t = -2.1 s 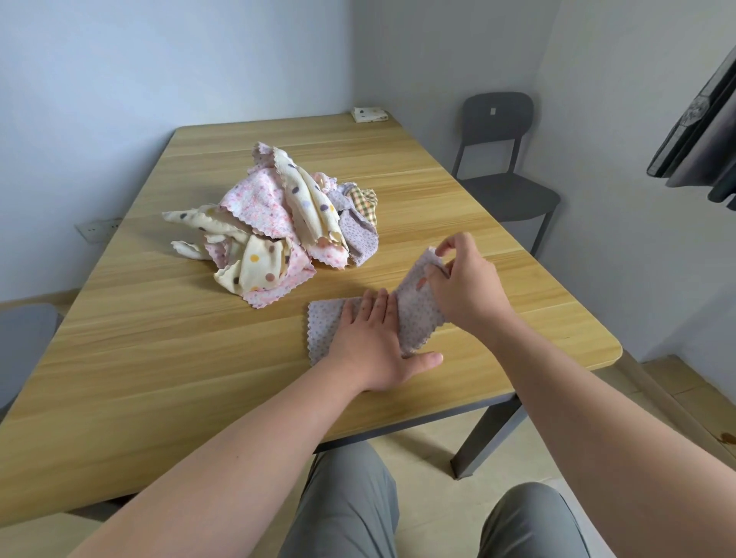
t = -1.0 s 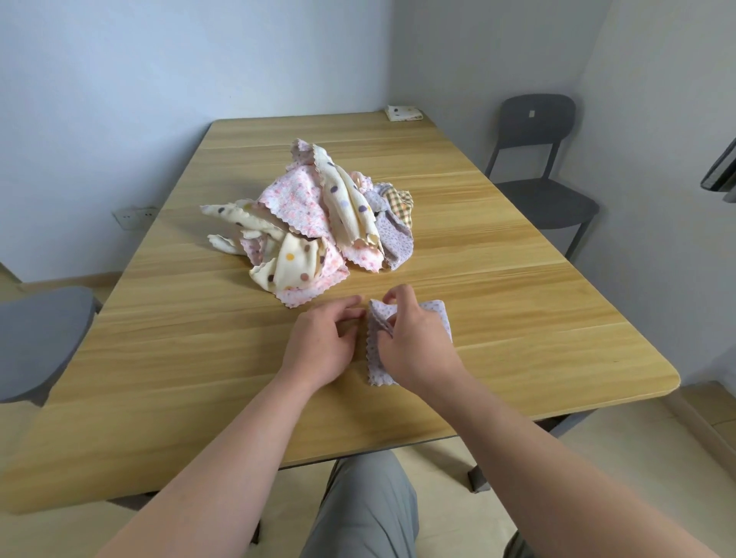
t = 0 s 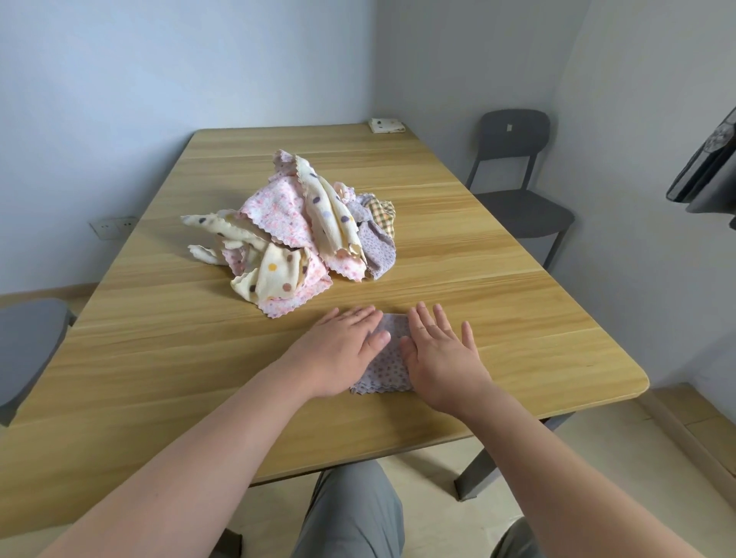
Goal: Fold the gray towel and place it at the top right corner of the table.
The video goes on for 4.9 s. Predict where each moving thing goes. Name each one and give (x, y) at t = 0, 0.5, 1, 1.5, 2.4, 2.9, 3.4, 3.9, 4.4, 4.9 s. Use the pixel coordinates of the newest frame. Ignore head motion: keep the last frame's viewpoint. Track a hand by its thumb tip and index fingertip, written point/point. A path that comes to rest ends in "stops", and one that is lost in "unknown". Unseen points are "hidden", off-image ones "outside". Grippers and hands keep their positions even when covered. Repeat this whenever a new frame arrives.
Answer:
gray floral towel: (389, 354) (395, 353) (399, 338) (556, 118) outside (624, 50) (491, 63) (399, 97) (348, 111) (345, 121)
left hand: (386, 331)/(381, 306) (379, 320)/(381, 292) (388, 306)/(389, 303) (577, 47)/(502, 105) (731, 46)/outside (608, 47)/(606, 31) (479, 63)/(475, 53) (386, 93)/(383, 90) (338, 110)/(334, 106) (336, 125)/(329, 120)
right hand: (406, 336)/(414, 307) (427, 330)/(441, 310) (427, 310)/(428, 300) (601, 100)/(594, 92) outside (649, 44)/(642, 39) (507, 61)/(501, 55) (414, 90)/(405, 96) (362, 108)/(352, 114) (356, 115)/(352, 123)

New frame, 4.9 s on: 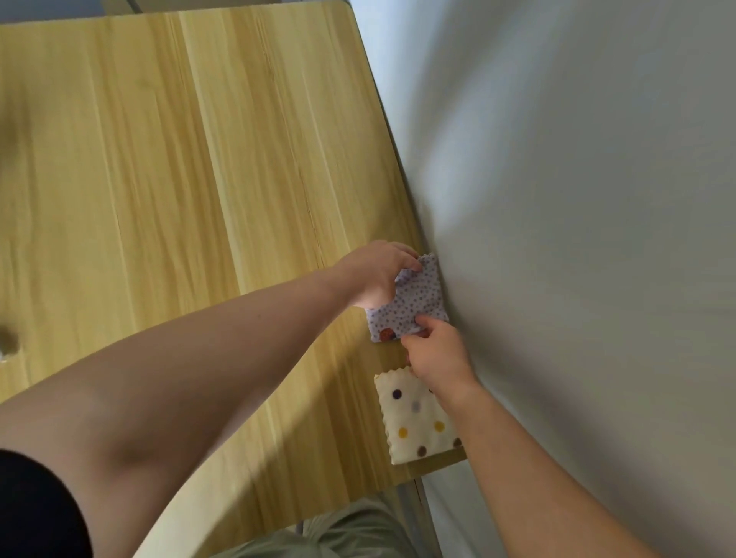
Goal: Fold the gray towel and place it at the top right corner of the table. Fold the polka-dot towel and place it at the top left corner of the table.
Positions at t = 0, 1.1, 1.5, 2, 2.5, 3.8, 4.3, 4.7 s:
gray floral towel: (411, 299) (394, 306) stops
left hand: (378, 280)/(420, 260) outside outside outside outside outside outside outside
right hand: (405, 329)/(406, 320) (13, 389)/(54, 391) outside outside outside outside outside outside

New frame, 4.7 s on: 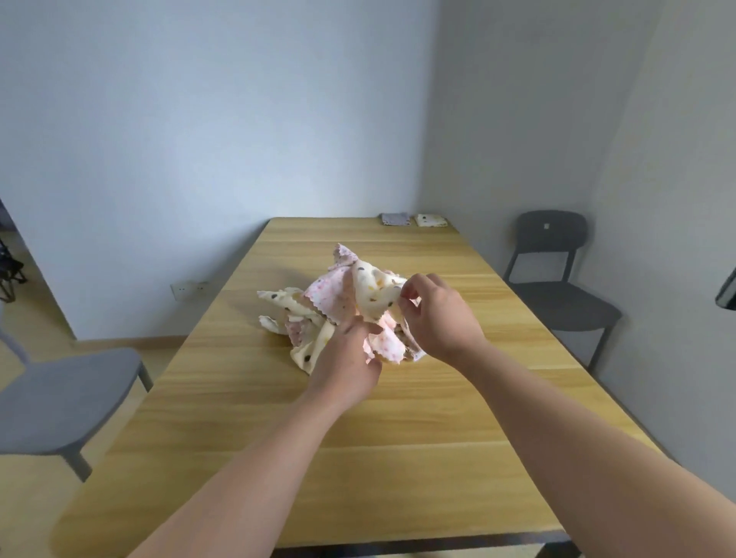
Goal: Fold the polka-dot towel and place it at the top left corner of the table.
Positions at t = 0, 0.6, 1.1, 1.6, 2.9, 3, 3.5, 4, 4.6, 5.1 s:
cream polka-dot towel: (377, 289) (398, 350) (385, 358) (380, 395) (378, 430) (379, 430) (382, 437) stops
left hand: (378, 356)/(382, 329) (381, 326)/(382, 318) (348, 327)/(359, 314) (327, 315)/(329, 308) (317, 440)/(317, 443) (317, 445)/(315, 449) (319, 458)/(312, 463) (315, 462)/(311, 467) (357, 419)/(362, 409) (367, 422)/(361, 388)
right hand: (401, 293)/(404, 297) (461, 277)/(449, 288) (466, 289)/(461, 290) (469, 292)/(462, 307) (444, 447)/(441, 441) (447, 451)/(443, 444) (452, 460)/(453, 457) (455, 467)/(460, 468) (421, 428)/(420, 421) (406, 423)/(408, 393)

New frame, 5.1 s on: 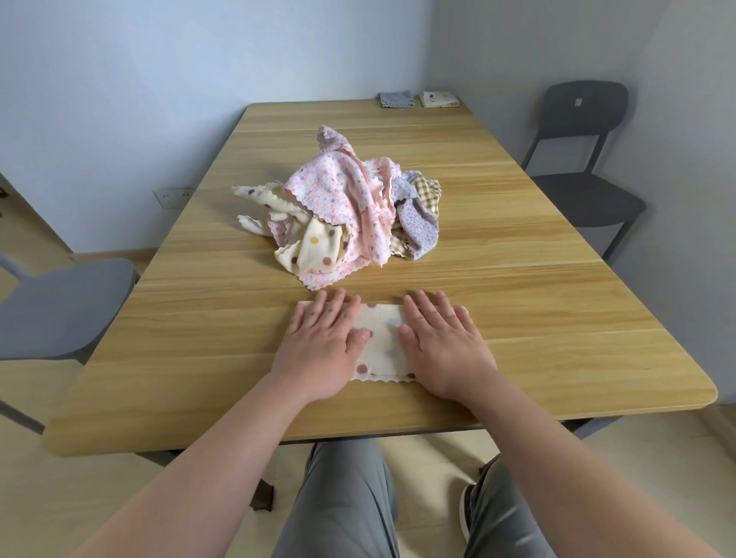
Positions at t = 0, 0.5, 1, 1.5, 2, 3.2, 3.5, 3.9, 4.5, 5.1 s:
cream polka-dot towel: (383, 342) (404, 341) (419, 333) (452, 329) (394, 339) (397, 336) (398, 335) (394, 338) (396, 261) (200, 47)
left hand: (362, 324)/(355, 290) (401, 335)/(382, 288) (452, 365)/(403, 293) (493, 370)/(441, 280) (339, 314)/(349, 293) (392, 345)/(386, 302) (376, 306)/(380, 278) (371, 317)/(384, 303) (396, 224)/(369, 246) outside/(174, 41)
right hand: (404, 324)/(408, 293) (447, 317)/(459, 314) (467, 279)/(473, 304) (466, 250)/(480, 268) (394, 285)/(399, 295) (411, 332)/(414, 298) (431, 318)/(444, 322) (423, 321)/(425, 304) (416, 234)/(418, 234) outside/(239, 31)

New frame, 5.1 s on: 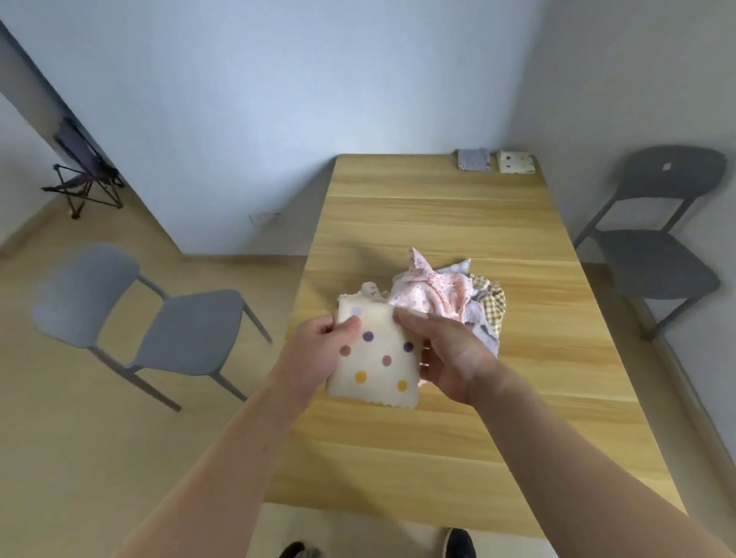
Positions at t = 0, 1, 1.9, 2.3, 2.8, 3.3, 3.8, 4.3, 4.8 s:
cream polka-dot towel: (375, 352) (195, 301) (345, 188) (380, 176) (420, 173) (433, 165) (437, 160) stops
left hand: (355, 319)/(358, 340) (165, 277)/(174, 288) (329, 166)/(335, 165) (364, 158)/(380, 156) (409, 156)/(423, 160) (416, 161)/(435, 162) (420, 158)/(438, 157) (402, 180)/(402, 184) (371, 234)/(369, 237)
right hand: (394, 317)/(392, 323) (189, 312)/(198, 313) (339, 190)/(343, 190) (377, 181)/(379, 177) (413, 175)/(418, 173) (429, 166)/(434, 173) (430, 161)/(437, 166) (408, 191)/(409, 187) (370, 255)/(372, 250)

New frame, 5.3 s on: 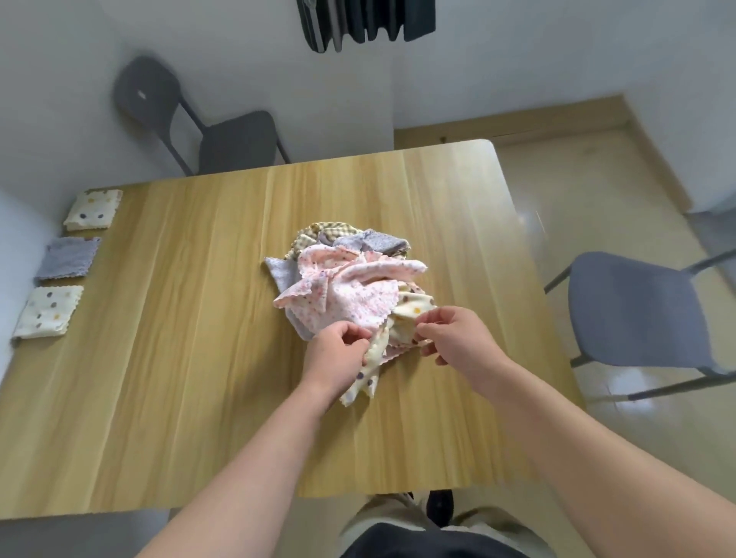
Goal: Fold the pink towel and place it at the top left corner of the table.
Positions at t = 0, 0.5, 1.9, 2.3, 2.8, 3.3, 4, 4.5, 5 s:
pink floral towel: (343, 295) (343, 295) (343, 295) (343, 295) (347, 293) (422, 263) (489, 257) (508, 297) (505, 361)
left hand: (359, 342)/(368, 340) (432, 309)/(439, 302) (422, 274)/(418, 264) (408, 290)/(403, 283) (386, 317)/(377, 311) (450, 215)/(448, 214) (545, 238)/(540, 227) (565, 322)/(587, 346) (576, 422)/(557, 423)
right hand: (427, 331)/(417, 330) (495, 273)/(487, 276) (425, 231)/(424, 235) (410, 248)/(405, 258) (399, 275)/(392, 280) (493, 232)/(460, 220) (537, 174)/(546, 184) (547, 216)/(552, 226) (546, 282)/(523, 294)

